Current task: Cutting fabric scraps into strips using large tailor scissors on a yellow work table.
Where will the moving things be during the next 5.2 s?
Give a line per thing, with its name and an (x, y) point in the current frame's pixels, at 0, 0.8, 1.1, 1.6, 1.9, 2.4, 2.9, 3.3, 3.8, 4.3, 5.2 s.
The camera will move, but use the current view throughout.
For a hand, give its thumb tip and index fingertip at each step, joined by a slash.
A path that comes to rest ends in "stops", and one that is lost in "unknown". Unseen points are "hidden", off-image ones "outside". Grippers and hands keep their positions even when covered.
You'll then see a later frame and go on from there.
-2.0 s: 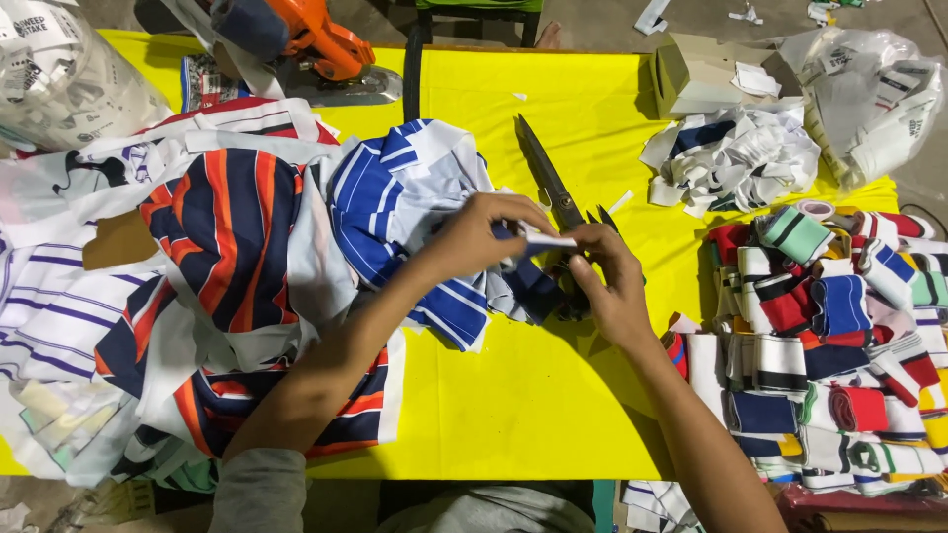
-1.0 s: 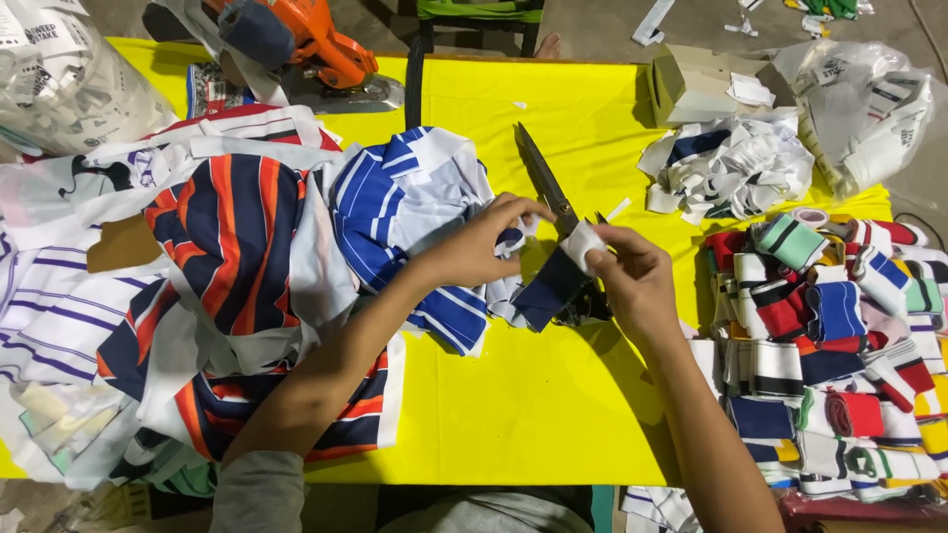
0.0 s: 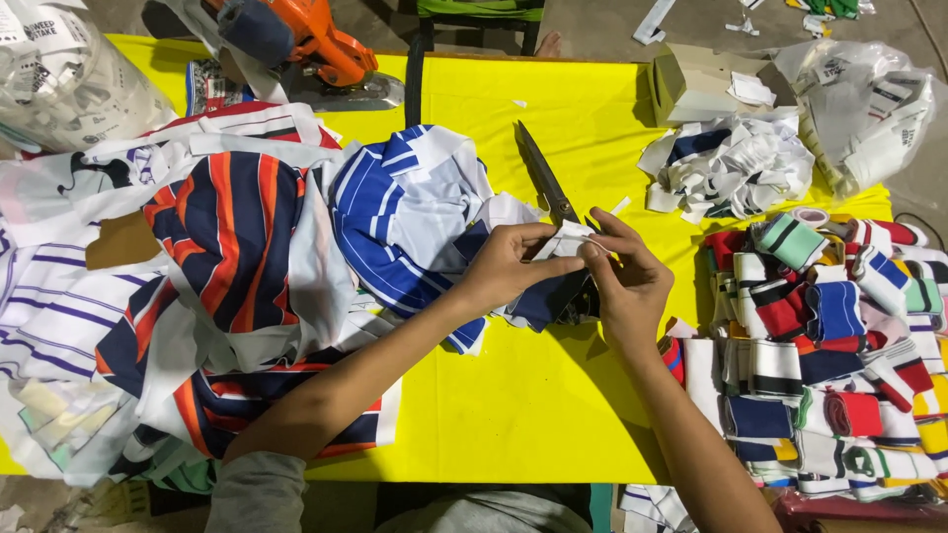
navy fabric strip with white edges: (548, 281) (545, 284) (546, 282) (542, 282) (541, 281) (544, 286) (542, 291) (541, 293) (543, 288) (510, 254) (447, 215)
left hand: (585, 267)/(582, 235) (570, 241)/(572, 233) (566, 241)/(561, 240) (565, 237)/(561, 238) (571, 229)/(572, 225) (572, 240)/(573, 240) (570, 242)/(560, 261) (571, 240)/(564, 254) (577, 244)/(571, 248) (508, 167)/(511, 185) (297, 82)/(309, 79)
right hand: (585, 247)/(589, 233) (566, 256)/(585, 230) (579, 247)/(571, 245) (571, 252)/(570, 251) (556, 262)/(575, 246) (560, 263)/(569, 260) (572, 260)/(572, 255) (559, 270)/(565, 256) (581, 258)/(577, 253) (522, 289)/(521, 290) (564, 297)/(552, 298)

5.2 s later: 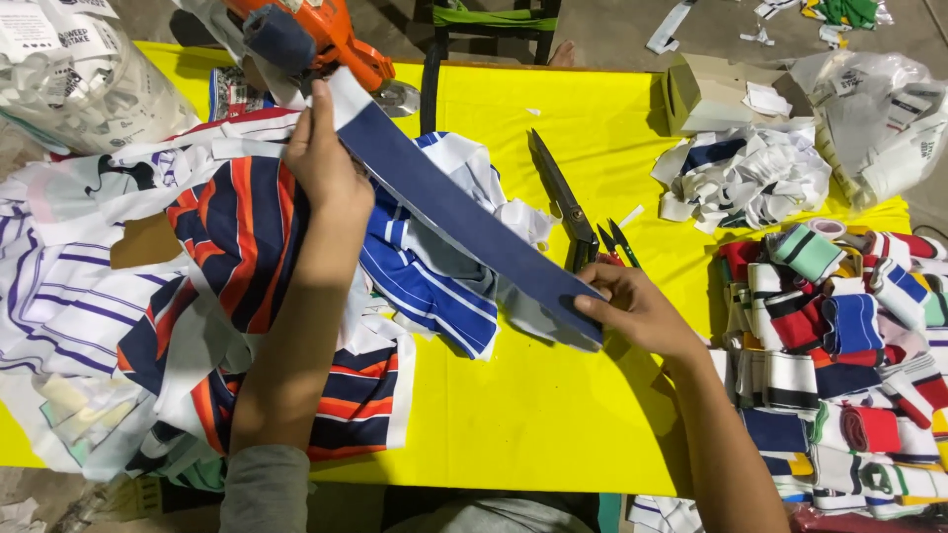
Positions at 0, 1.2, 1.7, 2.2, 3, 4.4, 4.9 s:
navy fabric strip with white edges: (462, 219) (538, 255) (551, 265) (523, 249) (551, 256) (519, 253) (577, 261)
left hand: (319, 88)/(330, 85) (469, 142)/(481, 162) (566, 239)/(570, 233) (582, 257)/(588, 253) (577, 247)/(581, 247) (492, 175)/(506, 179) (578, 241)/(593, 235)
right hand: (577, 303)/(564, 303) (628, 305)/(651, 272) (584, 261)/(596, 246) (578, 264)/(587, 252) (580, 269)/(587, 249) (548, 287)/(533, 312) (599, 257)/(574, 274)

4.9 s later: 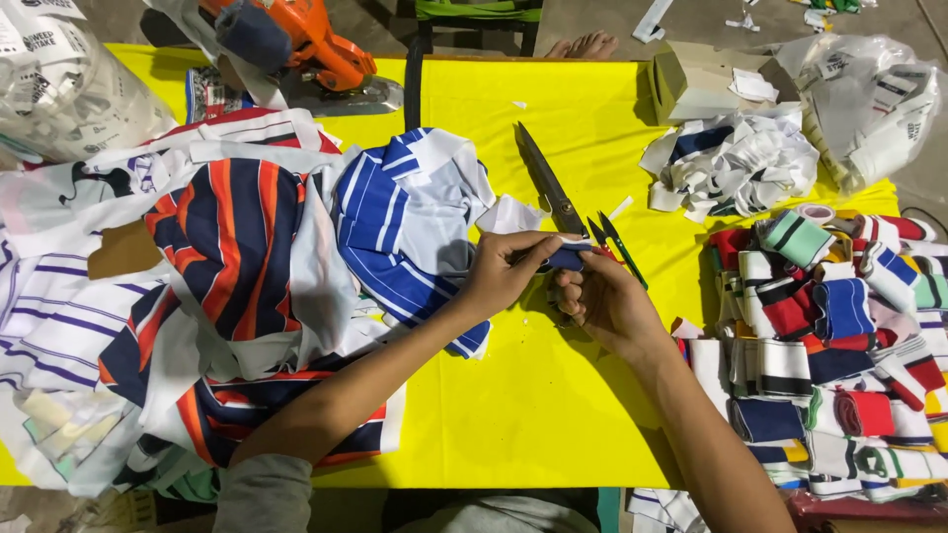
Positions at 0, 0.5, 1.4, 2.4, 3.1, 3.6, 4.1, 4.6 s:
navy fabric strip with white edges: (564, 256) (553, 244) (552, 269) (545, 268) (544, 262) (552, 272) (567, 259) (553, 262)
left hand: (563, 235)/(578, 229) (545, 230)/(561, 229) (545, 225)/(555, 228) (560, 238)/(554, 233) (560, 246)/(558, 235) (553, 243)/(552, 235) (568, 250)/(569, 244) (540, 215)/(545, 237)
right hand: (586, 252)/(562, 269) (574, 259)/(561, 266) (583, 248)/(563, 251) (561, 250)/(554, 241) (569, 251)/(563, 240) (555, 267)/(560, 235) (581, 252)/(587, 222) (573, 267)/(569, 250)

